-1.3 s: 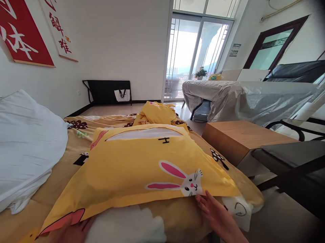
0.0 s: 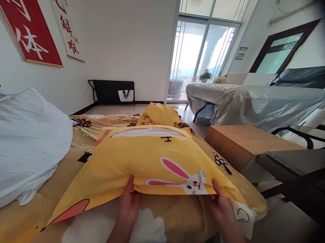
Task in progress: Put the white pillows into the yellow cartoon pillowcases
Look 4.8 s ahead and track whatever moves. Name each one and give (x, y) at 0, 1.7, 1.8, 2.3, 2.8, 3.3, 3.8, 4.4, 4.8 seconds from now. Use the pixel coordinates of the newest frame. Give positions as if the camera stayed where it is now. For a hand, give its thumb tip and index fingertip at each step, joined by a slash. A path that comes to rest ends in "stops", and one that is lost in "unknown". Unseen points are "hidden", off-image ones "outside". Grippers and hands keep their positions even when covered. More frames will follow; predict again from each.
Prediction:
pillow in yellow bunny pillowcase: (147, 160) (147, 171) (147, 171) (149, 169) (147, 167) (146, 164) (147, 166) (145, 163) (145, 127)
right hand: (210, 180)/(213, 179) (203, 191)/(207, 205) unknown

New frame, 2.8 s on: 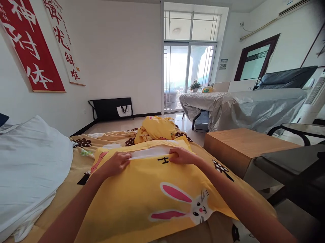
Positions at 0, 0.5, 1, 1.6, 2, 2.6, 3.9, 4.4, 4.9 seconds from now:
pillow in yellow bunny pillowcase: (146, 184) (146, 181) (146, 182) (144, 179) (139, 143) (141, 163) (140, 178) (139, 157) (139, 171)
left hand: (130, 161)/(130, 165) (132, 157)/(133, 160) (129, 158)/(127, 155) (117, 145)/(117, 144) (98, 138)/(102, 135) (118, 182)/(119, 180) (95, 166)/(96, 165) (69, 136)/(55, 143) (109, 144)/(105, 136)
right hand: (170, 160)/(169, 159) (160, 157)/(162, 161) (163, 154)/(164, 156) (173, 140)/(169, 142) (178, 127)/(175, 126) (173, 163)/(177, 168) (196, 148)/(196, 146) (207, 118)/(214, 121) (174, 137)/(170, 122)

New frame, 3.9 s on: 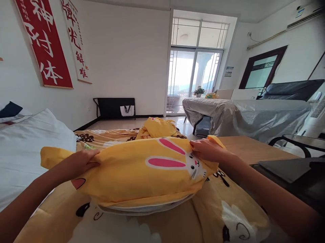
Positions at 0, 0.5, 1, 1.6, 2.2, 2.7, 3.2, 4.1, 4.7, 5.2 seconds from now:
pillow in yellow bunny pillowcase: (140, 173) (141, 152) (140, 165) (142, 176) (141, 174) (140, 177) (139, 177) (140, 178) (137, 176) (139, 175)
left hand: (100, 158)/(100, 157) (81, 128)/(68, 133) (115, 138)/(112, 132) (134, 161)/(136, 158) (135, 148)/(136, 150) (132, 153)/(133, 154) (131, 151)/(138, 150) (134, 154)/(134, 156) (116, 153)/(116, 154) (111, 149)/(111, 153)
right hand: (195, 150)/(194, 149) (206, 122)/(213, 125) (174, 137)/(172, 123) (156, 159)/(156, 156) (153, 149)/(157, 148) (159, 148)/(157, 148) (161, 147)/(159, 149) (147, 152)/(150, 153) (147, 150)/(143, 150) (151, 153)/(150, 153)

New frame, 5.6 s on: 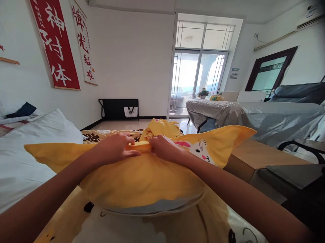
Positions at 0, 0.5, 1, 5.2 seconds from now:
left hand: (139, 153)/(133, 150) (143, 148)/(144, 150) (145, 156)/(138, 154) unknown
right hand: (154, 149)/(153, 151) (166, 148)/(168, 147) (179, 147)/(175, 148) unknown

